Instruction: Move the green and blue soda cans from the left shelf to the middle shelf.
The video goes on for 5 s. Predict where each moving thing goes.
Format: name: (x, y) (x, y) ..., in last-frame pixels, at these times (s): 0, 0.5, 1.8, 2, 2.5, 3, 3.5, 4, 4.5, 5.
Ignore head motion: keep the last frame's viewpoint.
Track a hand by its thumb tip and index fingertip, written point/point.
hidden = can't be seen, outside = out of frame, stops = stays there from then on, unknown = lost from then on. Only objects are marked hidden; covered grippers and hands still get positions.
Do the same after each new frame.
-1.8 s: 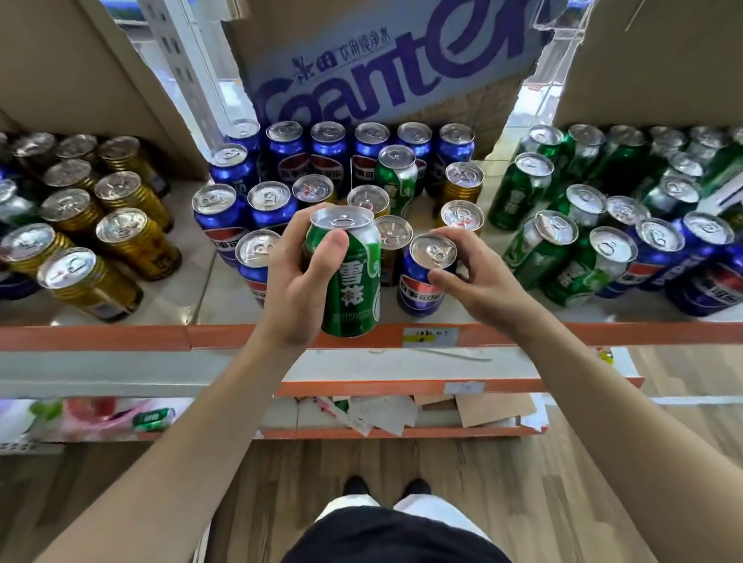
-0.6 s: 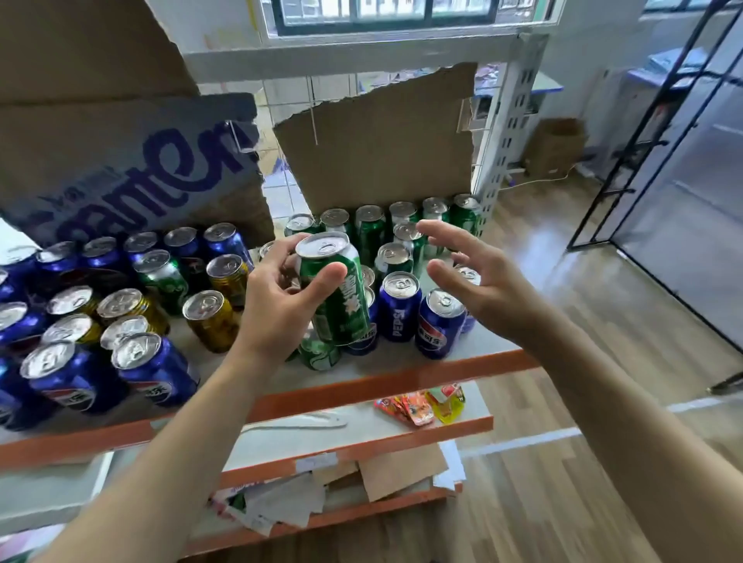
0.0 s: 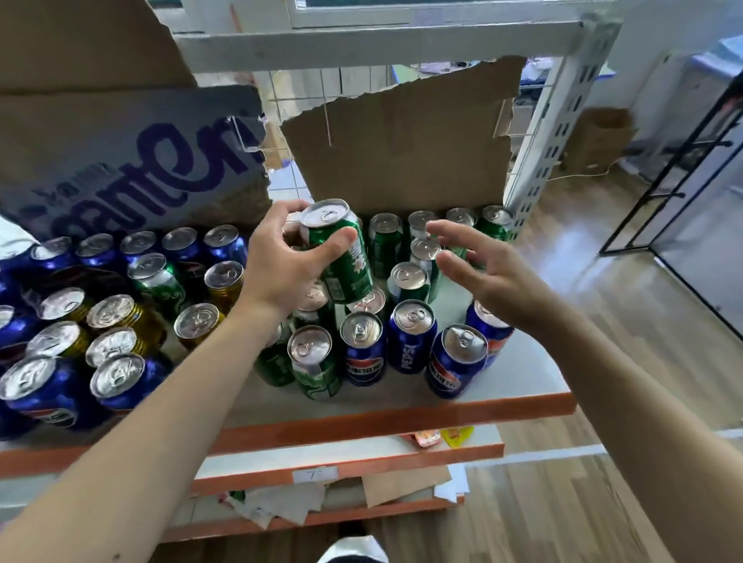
green Sprite can: (337, 251) (363, 242) (369, 259) stops
gold Red Bull can: (490, 300) (490, 300) (490, 300) (490, 300) (490, 296) (579, 219) (571, 226) (561, 229) (519, 244) (436, 267)
blue Pepsi can: (490, 329) (490, 329) (490, 329) (490, 329) (490, 329) (485, 331) (496, 318) (485, 234) (453, 257) (334, 309)
left hand: (352, 231)/(318, 212) (379, 230)/(353, 211) (418, 244)/(413, 239) (459, 264)/(451, 256) (502, 352)/(482, 305) (506, 344)/(488, 302) (516, 333)/(505, 292) (508, 189)/(500, 216) (434, 202)/(478, 215) (281, 270)/(349, 260)
right hand: (436, 257)/(425, 226) (468, 213)/(436, 217) (523, 310)/(503, 265) (507, 320)/(498, 269) (495, 322)/(499, 277) (620, 199)/(576, 184) (634, 179)/(567, 196) (623, 180)/(575, 187) (570, 200)/(542, 204) (477, 225)/(433, 227)

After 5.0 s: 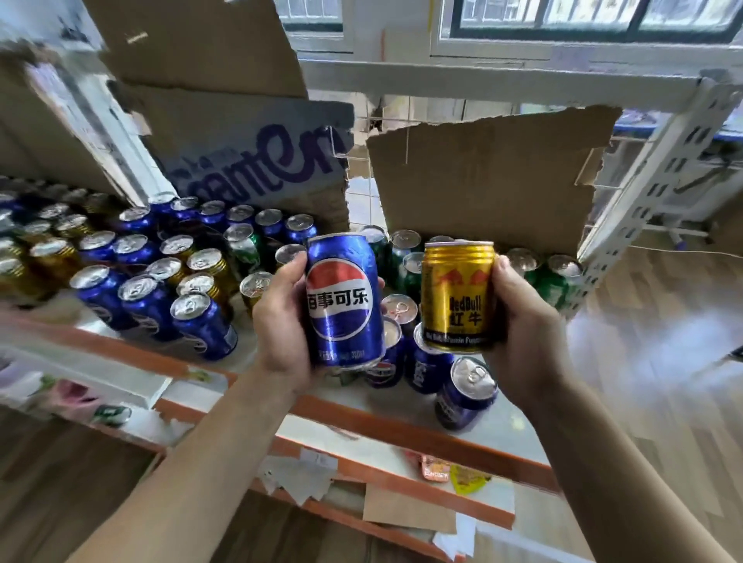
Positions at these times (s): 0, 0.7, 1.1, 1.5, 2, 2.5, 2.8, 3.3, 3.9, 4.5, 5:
gold Red Bull can: (460, 295) outside outside outside outside outside outside outside outside outside outside
blue Pepsi can: (344, 301) outside outside (1, 300) (33, 276) (70, 289) (76, 292) stops
left hand: (306, 254)/(368, 262) outside outside/(3, 276) outside/(10, 257) outside/(23, 237) (43, 280)/(60, 256) (41, 284)/(62, 256) outside outside outside outside
right hand: (492, 260)/(452, 252) (42, 314)/(56, 304) (32, 277)/(14, 277) (52, 231)/(66, 233) (17, 223)/(42, 227) (14, 232)/(38, 233) outside/(27, 235) outside outside outside outside

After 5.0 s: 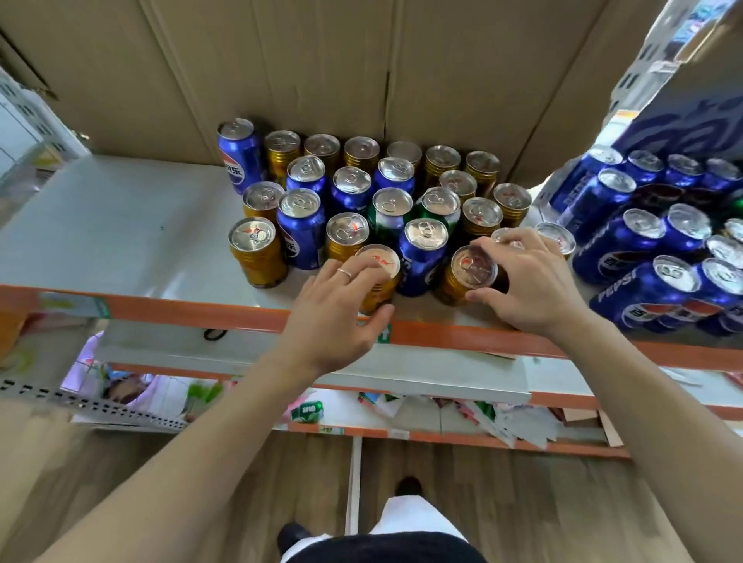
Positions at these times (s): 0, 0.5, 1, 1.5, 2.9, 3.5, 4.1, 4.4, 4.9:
blue Pepsi can: (240, 154) (240, 154) (240, 154) (240, 154) (176, 64) (357, 155) (638, 240) outside outside
blue Pepsi can: (306, 176) (306, 176) (306, 176) (306, 176) (302, 96) (438, 215) outside outside outside
left hand: (388, 307)/(382, 277) (398, 271)/(382, 249) (349, 230)/(329, 202) (263, 180)/(255, 159) (197, 59)/(187, 66) (338, 112)/(385, 140) (651, 184)/(680, 219) outside outside
right hand: (465, 291)/(475, 237) (466, 276)/(473, 221) (408, 227)/(412, 166) (316, 190)/(322, 141) (307, 58)/(323, 55) (486, 147)/(431, 172) outside outside outside

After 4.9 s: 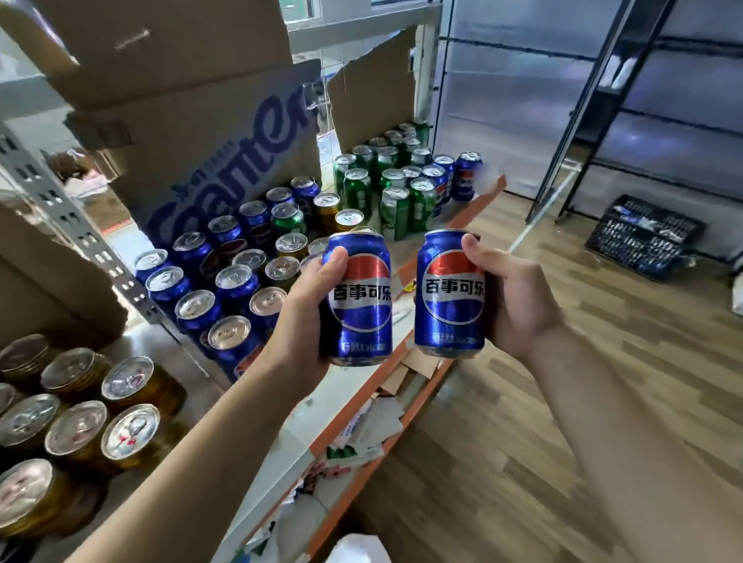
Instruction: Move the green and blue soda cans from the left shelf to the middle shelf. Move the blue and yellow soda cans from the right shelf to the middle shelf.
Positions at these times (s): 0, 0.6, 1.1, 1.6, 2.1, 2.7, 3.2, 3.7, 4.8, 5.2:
blue Pepsi can: (358, 298) (376, 212) (402, 171) (367, 160) (282, 161) (264, 178) (270, 174) (260, 185) (258, 207) (263, 219)
blue Pepsi can: (450, 293) (444, 207) (461, 152) (418, 137) (350, 139) (331, 152) (329, 149) (317, 168) (315, 198) (319, 213)
left hand: (352, 253)/(362, 264) (368, 175)/(377, 194) (382, 144)/(399, 153) (350, 125)/(351, 141) (267, 119)/(262, 146) (253, 140)/(257, 164) (259, 148)/(253, 157) (251, 166)/(238, 166) (270, 202)/(235, 193) (280, 225)/(247, 210)
right hand: (458, 241)/(426, 251) (450, 165)/(427, 177) (461, 112)/(440, 130) (408, 101)/(391, 117) (337, 110)/(327, 115) (320, 120)/(310, 132) (319, 125)/(309, 128) (305, 153)/(297, 147) (310, 195)/(298, 173) (318, 219)/(301, 193)

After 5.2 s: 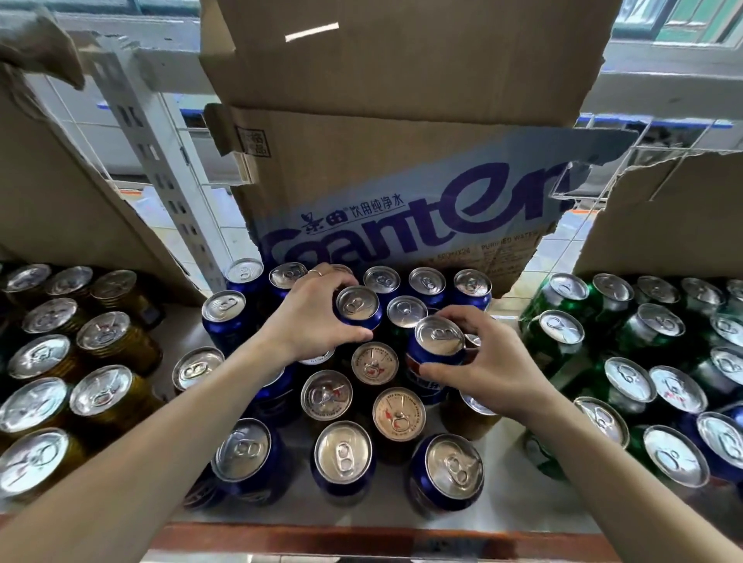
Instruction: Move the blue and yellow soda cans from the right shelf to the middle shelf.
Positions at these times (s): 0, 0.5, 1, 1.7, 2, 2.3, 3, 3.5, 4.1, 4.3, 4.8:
left hand: (373, 334)/(358, 285) (377, 341)/(354, 297) (364, 340)/(371, 283) (368, 339)/(360, 286) (368, 338)/(361, 286) (402, 310)/(375, 273) outside/(724, 425) outside/(666, 437) (742, 423)/(682, 375) (722, 398)/(702, 376) (700, 406)/(672, 384)
right hand: (418, 371)/(434, 313) (416, 386)/(430, 330) (419, 387)/(433, 330) (414, 385)/(432, 328) (414, 386)/(432, 327) (441, 383)/(450, 319) outside outside outside outside outside

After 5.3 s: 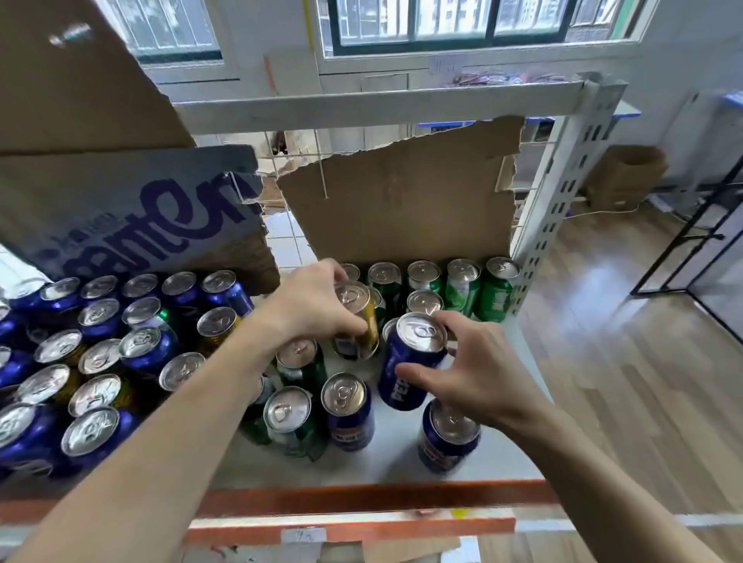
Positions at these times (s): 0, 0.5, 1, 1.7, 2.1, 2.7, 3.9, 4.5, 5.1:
gold Red Bull can: (354, 319) (263, 301) (41, 451) outside outside outside outside outside outside
blue Pepsi can: (411, 361) (418, 306) (259, 381) outside outside (27, 480) (75, 450) stops
left hand: (366, 328)/(348, 283) (212, 251)/(266, 258) (4, 393)/(69, 378) outside outside outside outside outside outside
right hand: (398, 369)/(413, 326) (423, 278)/(413, 265) (221, 378)/(240, 323) outside outside outside/(18, 442) outside outside outside

